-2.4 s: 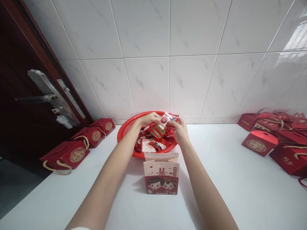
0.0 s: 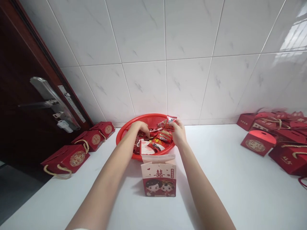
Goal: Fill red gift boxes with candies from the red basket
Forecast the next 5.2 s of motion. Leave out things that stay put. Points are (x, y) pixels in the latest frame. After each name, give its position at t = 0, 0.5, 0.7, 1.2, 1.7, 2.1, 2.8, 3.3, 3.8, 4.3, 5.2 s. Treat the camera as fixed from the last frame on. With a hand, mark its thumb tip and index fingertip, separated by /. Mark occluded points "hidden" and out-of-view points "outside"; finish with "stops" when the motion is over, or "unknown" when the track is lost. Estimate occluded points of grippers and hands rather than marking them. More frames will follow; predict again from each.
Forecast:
bunch of red and pink wrapped candies: (169, 122) (170, 121) (169, 121) (164, 123) (163, 124) (164, 123) (163, 123) (163, 124) (163, 123) (170, 122) (162, 125)
red and yellow biscuit packet: hidden hidden hidden hidden hidden hidden (139, 123) (143, 126) (148, 118) (152, 121) (151, 125)
small red wrapped candy: hidden (147, 134) (151, 125) (158, 124) hidden hidden hidden hidden hidden hidden hidden
left hand: (150, 139)/(146, 135) (148, 135)/(148, 133) (153, 124)/(153, 125) (161, 121)/(159, 120) (136, 139)/(141, 137) (144, 135)/(136, 142) (145, 121)/(138, 124) (144, 120)/(139, 120) (142, 116)/(141, 115) (145, 124)/(144, 121) (145, 125)/(144, 116)
right hand: (169, 123)/(171, 120) (169, 123)/(171, 120) (167, 122)/(169, 120) (160, 122)/(162, 121) (159, 124)/(163, 122) (159, 124)/(164, 123) (159, 124)/(163, 122) (159, 123)/(163, 123) (158, 125)/(162, 123) (166, 119)/(167, 118) (156, 128)/(158, 124)

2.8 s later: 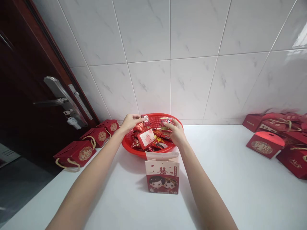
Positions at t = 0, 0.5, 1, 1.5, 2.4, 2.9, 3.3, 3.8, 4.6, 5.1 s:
bunch of red and pink wrapped candies: (166, 122) (166, 122) (166, 122) (174, 121) (166, 124) stops
red and yellow biscuit packet: (143, 121) (146, 124) (152, 117) (155, 120) stops
pale pink square snack packet: (147, 138) (147, 138) (147, 138) (147, 138) (147, 138) (148, 139) (147, 128) stops
left hand: (148, 120)/(141, 122) (147, 118)/(143, 119) (146, 114)/(145, 114) (149, 122)/(148, 120) (149, 124)/(148, 115) (147, 135)/(147, 131) (144, 133)/(144, 133) (147, 145)/(153, 139) (147, 153)/(152, 151) (147, 149)/(149, 150)
right hand: (162, 122)/(166, 121) (163, 122)/(167, 122) (161, 123)/(166, 122) (170, 118)/(170, 117) (159, 126)/(161, 123) stops

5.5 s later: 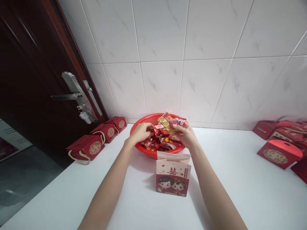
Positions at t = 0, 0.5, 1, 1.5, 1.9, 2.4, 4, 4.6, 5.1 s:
bunch of red and pink wrapped candies: (178, 124) (177, 124) (177, 124) (177, 124) (177, 123) (178, 124) (194, 137) (182, 144) (180, 143)
red and yellow biscuit packet: (166, 121) (165, 122) (165, 122) (165, 122) (165, 122) (165, 123) (174, 144) (168, 153) (167, 151)
small red wrapped candy: hidden hidden hidden (156, 142) (154, 134) (178, 154) hidden hidden hidden
left hand: (150, 133)/(156, 131) (151, 150)/(158, 150) (150, 149)/(156, 152) (149, 150)/(154, 151) (158, 133)/(161, 130) (178, 152)/(184, 157) (171, 171)/(168, 157) (169, 177)/(162, 161) (168, 177)/(163, 160)
right hand: (172, 125)/(172, 122) (171, 126)/(172, 122) (171, 126)/(172, 122) (172, 126)/(172, 123) (171, 126)/(172, 123) (172, 125)/(172, 122) (191, 151)/(186, 138) (182, 153)/(173, 148) (181, 151)/(172, 146)

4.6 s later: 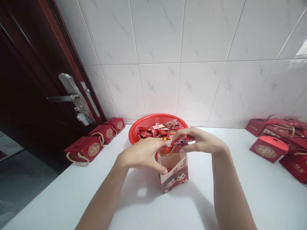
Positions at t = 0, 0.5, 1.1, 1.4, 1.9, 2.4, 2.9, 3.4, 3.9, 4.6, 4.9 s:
bunch of red and pink wrapped candies: (180, 142) (178, 141) (176, 144) (176, 142) (177, 143) (177, 140) (171, 150) (171, 160) hidden hidden hidden
red and yellow biscuit packet: (167, 150) (166, 149) (166, 153) (165, 153) (166, 154) (169, 160) hidden hidden hidden hidden hidden
left hand: (169, 173)/(161, 158) (168, 173)/(163, 158) (167, 172)/(161, 158) (166, 171)/(158, 157) (165, 171)/(159, 157) (165, 171)/(166, 158) (164, 171)/(164, 160) (164, 171)/(161, 159) (162, 172)/(163, 162) (161, 171)/(158, 160) (163, 170)/(172, 164)
right hand: (180, 150)/(172, 146) (179, 148)/(171, 144) (179, 146)/(172, 147) (177, 145)/(172, 146) (179, 147)/(174, 149) (172, 147)/(172, 144) (171, 152)/(169, 152) (179, 154)/(173, 158) (181, 161)/(177, 166) (170, 165)/(170, 172) (179, 146)/(179, 151)

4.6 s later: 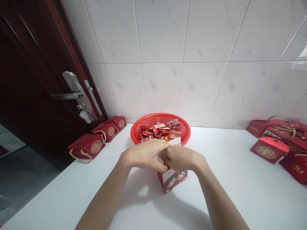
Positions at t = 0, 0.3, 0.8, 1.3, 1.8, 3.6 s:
pink and red gift box with cartoon couple: (174, 174) (174, 174) (179, 171) (181, 169) (181, 171) (299, 168)
left hand: (163, 168)/(160, 158) (165, 167)/(174, 162) (180, 159)/(186, 154) (172, 151)/(175, 147) (175, 160)/(176, 162) (181, 149)/(184, 141)
right hand: (172, 163)/(172, 170) (182, 145)/(181, 150) (188, 160)/(185, 157) (187, 164)/(185, 156) (189, 163)/(187, 158) outside

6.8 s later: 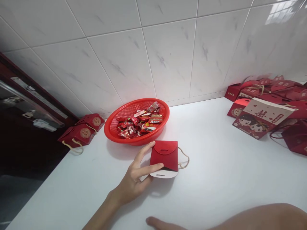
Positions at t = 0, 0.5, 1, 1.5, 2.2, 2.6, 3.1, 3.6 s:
red gift box with rope handle: (165, 158) (164, 160) (165, 162) (161, 163) (157, 169) (155, 172) (156, 176) (155, 175)
left hand: (149, 169)/(164, 166) (152, 172)/(163, 168) (154, 174)/(165, 172) (148, 173)/(164, 172) (150, 181)/(162, 179) (148, 182)/(160, 183) (157, 193)/(157, 155) (156, 193)/(157, 153)

